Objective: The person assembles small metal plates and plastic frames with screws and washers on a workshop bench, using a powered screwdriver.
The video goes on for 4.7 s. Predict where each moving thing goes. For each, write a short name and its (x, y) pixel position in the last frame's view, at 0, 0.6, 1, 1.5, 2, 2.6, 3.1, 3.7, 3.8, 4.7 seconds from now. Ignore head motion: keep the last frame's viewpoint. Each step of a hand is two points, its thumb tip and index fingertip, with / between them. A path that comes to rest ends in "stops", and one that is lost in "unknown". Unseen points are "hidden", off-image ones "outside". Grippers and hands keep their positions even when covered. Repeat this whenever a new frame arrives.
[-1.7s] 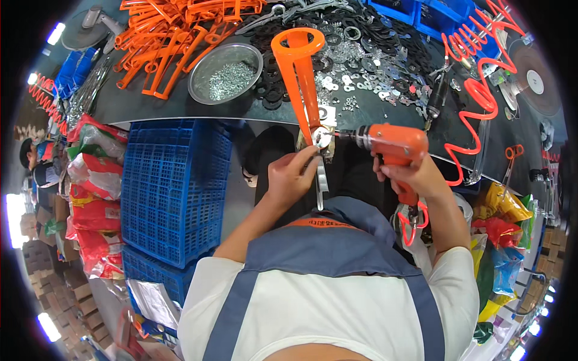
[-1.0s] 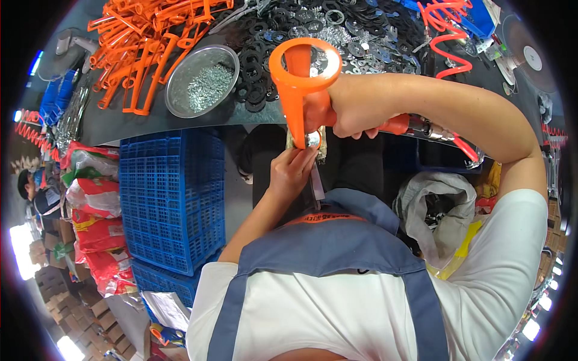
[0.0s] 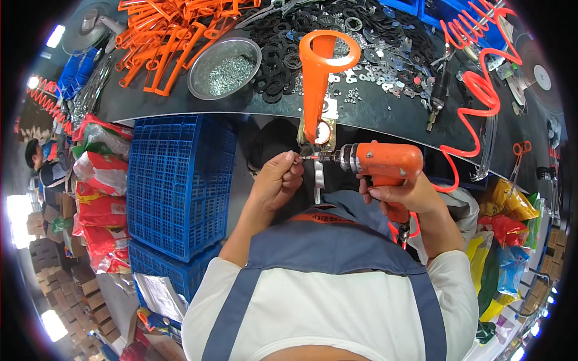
orange pistol-grip air screwdriver: (387, 163) (385, 163) (381, 170) (395, 147) (348, 114) (466, 120) (459, 119) stops
assembled orange caulking gun: (312, 108) (312, 108) (312, 108) (318, 108) (319, 111) (314, 105) (302, 108) (311, 110) (311, 110) (186, 142)
left hand: (288, 155)/(296, 159) (291, 154)/(296, 152) (296, 153)/(303, 165) (304, 145)/(303, 141) (334, 145)/(314, 121) (246, 67)/(220, 46) (324, 121)/(320, 108) (323, 114)/(315, 103) (326, 117)/(321, 105) (133, 153)/(165, 95)
right hand: (372, 193)/(362, 167) (370, 194)/(360, 173) (368, 197)/(356, 173) (384, 172)/(376, 144) (364, 143)/(349, 130) (467, 136)/(464, 128) (320, 153)/(310, 157) (312, 152)/(306, 146) (307, 151)/(303, 147) (333, 200)/(334, 193)

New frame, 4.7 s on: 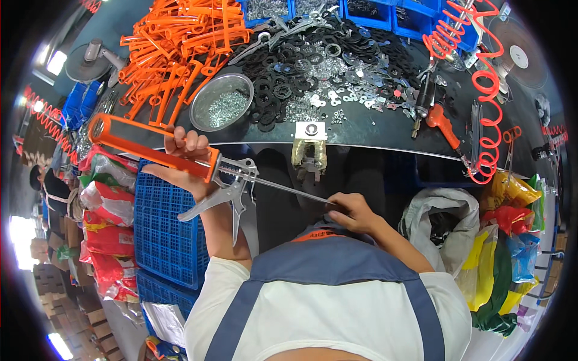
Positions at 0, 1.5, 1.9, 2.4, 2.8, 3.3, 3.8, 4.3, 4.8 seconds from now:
black straight air driver: (424, 97) (424, 97) (422, 93) (413, 80) (413, 82) (404, 77) (397, 70) (399, 80) outside
assembled orange caulking gun: (191, 167) (295, 125) (300, 124) (295, 132) (292, 135) (292, 135) (294, 132) (298, 126) (301, 121)
left hand: (144, 177)/(172, 126) (315, 132)/(314, 124) (313, 131)/(313, 126) (309, 136)/(308, 131) (307, 141)/(304, 130) (307, 139)/(306, 130) (308, 136)/(307, 130) (311, 130)/(311, 126) (315, 130)/(315, 125)
right hand: (330, 214)/(331, 209) (304, 116)/(298, 101) (413, 96)/(424, 97) (395, 77)/(405, 76) (398, 79)/(406, 76) (389, 74)/(398, 71) (381, 73)/(390, 69) (384, 78)/(392, 76) outside

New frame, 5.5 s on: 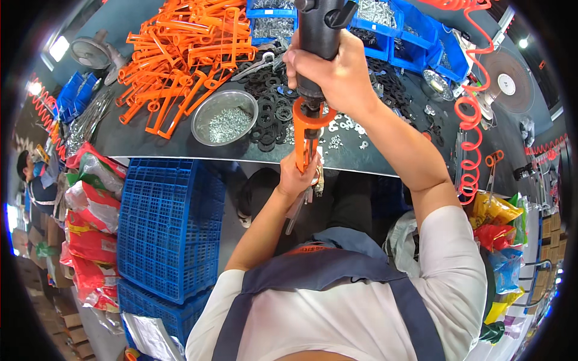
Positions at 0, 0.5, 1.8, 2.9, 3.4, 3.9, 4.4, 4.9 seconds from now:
black straight air driver: (317, 47) (396, 110) (410, 126) stops
assembled orange caulking gun: (305, 149) (309, 146) (163, 248) stops
silver trigger handle: hidden hidden (259, 65) (270, 53) (296, 144) (279, 203) (261, 216) (281, 216)
left hand: (315, 157)/(315, 155) (316, 152)/(315, 148) (154, 221)/(154, 212) (275, 58)/(267, 44) (289, 125)/(296, 121) (280, 203)/(275, 175) (276, 211)/(266, 191) (282, 206)/(279, 186)
right hand: (293, 56)/(295, 50) (385, 114)/(394, 113) (391, 159)/(389, 152) (373, 155)/(371, 152) (316, 169)/(324, 164) (317, 174)/(321, 173) (376, 121)/(376, 118) (368, 118)/(368, 117)

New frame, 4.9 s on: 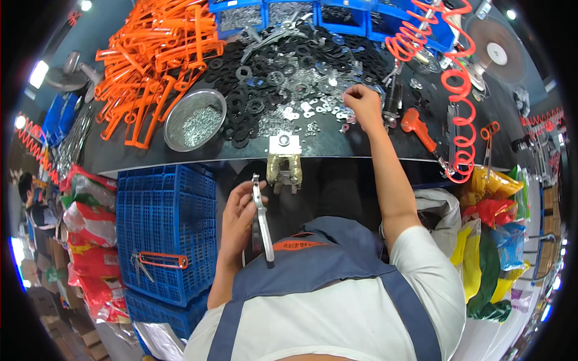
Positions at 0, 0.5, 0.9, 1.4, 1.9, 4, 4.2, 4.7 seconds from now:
silver trigger handle: (261, 212) (277, 182) (268, 177) (242, 203) (256, 199) (249, 203) (258, 186) (244, 190)
steel plunger rod: hidden hidden hidden hidden hidden (405, 140) (318, 175) (279, 182)
left hand: (258, 203)/(253, 182) (280, 185)/(270, 170) (272, 184)/(266, 175) (233, 190)/(233, 185) (246, 184)/(245, 181) (252, 191)/(242, 171) (257, 176)/(243, 159) (240, 180)/(225, 167)
right hand: (344, 97)/(345, 95) (284, 181)/(286, 175) (280, 184)/(279, 177) (351, 91)/(351, 88) (349, 102)/(351, 101) (406, 158)/(402, 152) (337, 197)/(327, 177) (334, 202)/(314, 185)

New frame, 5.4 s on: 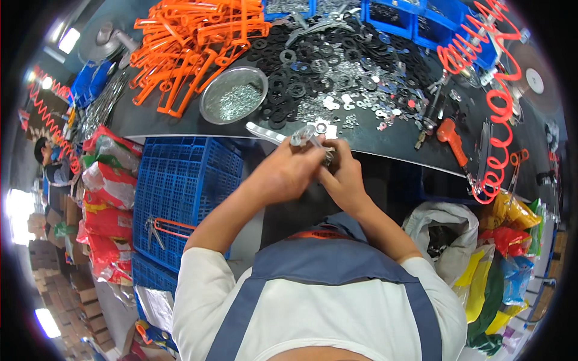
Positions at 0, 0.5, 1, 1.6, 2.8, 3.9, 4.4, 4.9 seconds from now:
silver trigger handle: (291, 142) (308, 170) (284, 154) (313, 164) (326, 198) (325, 203) (295, 191) (315, 187)
steel plunger rod: (320, 147) (349, 200) (335, 195) (348, 198) (347, 205) (348, 217) (326, 187) hidden
left hand: (312, 172)/(323, 154) (271, 188)/(265, 159) (297, 159)/(311, 152) (334, 166)/(334, 153) (340, 203)/(333, 205) (341, 204)/(329, 161) (310, 179)/(309, 151) (330, 176)/(326, 160)
right hand: (317, 161)/(320, 148) (340, 173)/(335, 173) (386, 130)/(381, 124) (350, 163)/(347, 158) (338, 95)/(340, 93) (340, 183)/(334, 168) (362, 180)/(359, 173) (349, 148)/(347, 144)

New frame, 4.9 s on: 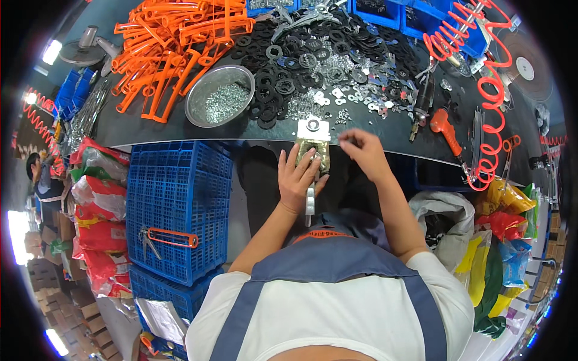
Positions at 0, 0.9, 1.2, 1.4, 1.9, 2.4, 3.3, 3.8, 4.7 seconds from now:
orange plastic frame: hidden hidden hidden hidden hidden hidden (146, 113) (281, 122) (291, 131)
round metal plate: hidden hidden hidden hidden hidden hidden (374, 107) (352, 152) (311, 160)
black ring washer: hidden (325, 139) (313, 160) (312, 158) (314, 162) (313, 160) (313, 160) (313, 160) hidden
left hand: (324, 175)/(319, 158) (300, 186)/(301, 162) (308, 174)/(309, 164) (305, 172)/(306, 163) (308, 178)/(307, 171) (263, 150)/(266, 143) (159, 120)/(146, 111) (315, 177)/(294, 128) (315, 175)/(296, 146)
right hand: (342, 144)/(340, 140) (337, 147)/(336, 135) (319, 177)/(314, 166) (325, 174)/(322, 163) (326, 178)/(324, 169) (362, 79)/(362, 80) (376, 109)/(376, 109) (359, 151)/(354, 150) (315, 157)/(321, 161)

